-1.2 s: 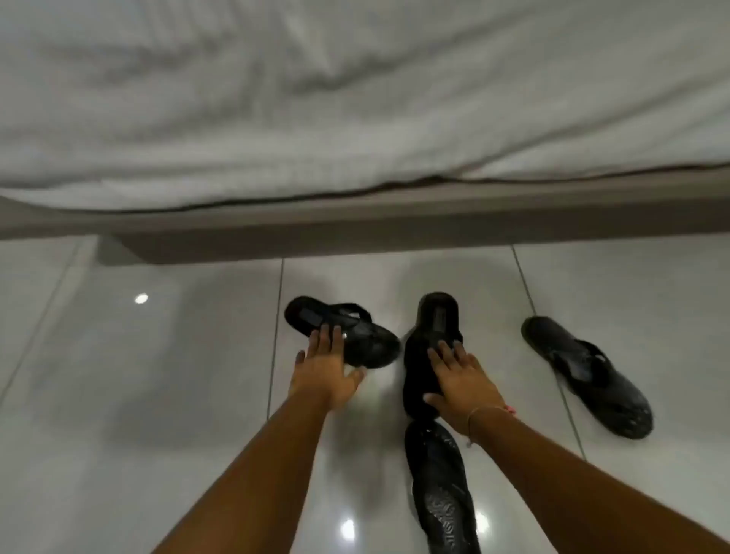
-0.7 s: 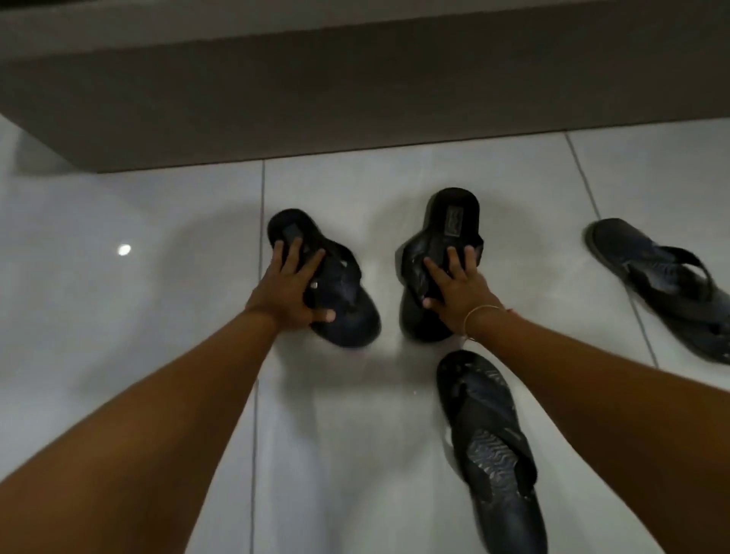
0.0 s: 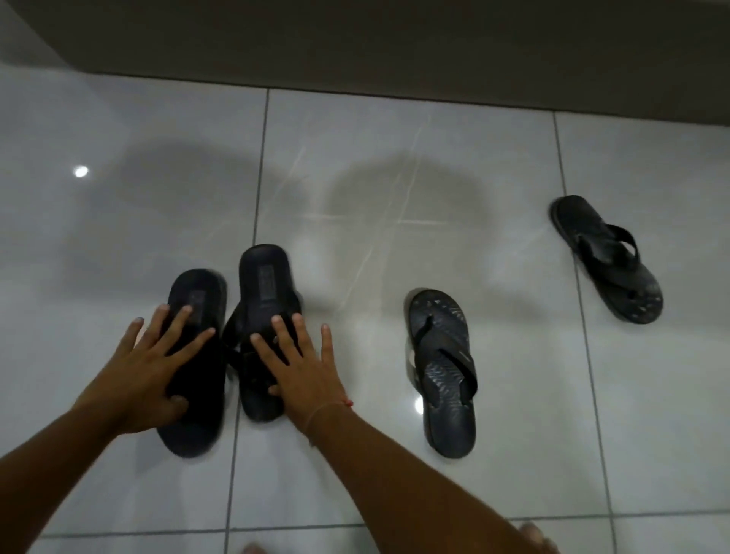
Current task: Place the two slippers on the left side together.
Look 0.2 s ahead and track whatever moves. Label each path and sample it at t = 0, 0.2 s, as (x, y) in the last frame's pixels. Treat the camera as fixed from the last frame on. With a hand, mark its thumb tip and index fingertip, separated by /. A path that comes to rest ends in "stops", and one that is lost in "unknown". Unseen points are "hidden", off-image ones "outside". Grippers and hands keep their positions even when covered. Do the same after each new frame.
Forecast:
left hand: (181, 412)/(208, 328) (290, 391)/(318, 331)
right hand: (274, 388)/(259, 333) (366, 412)/(370, 351)

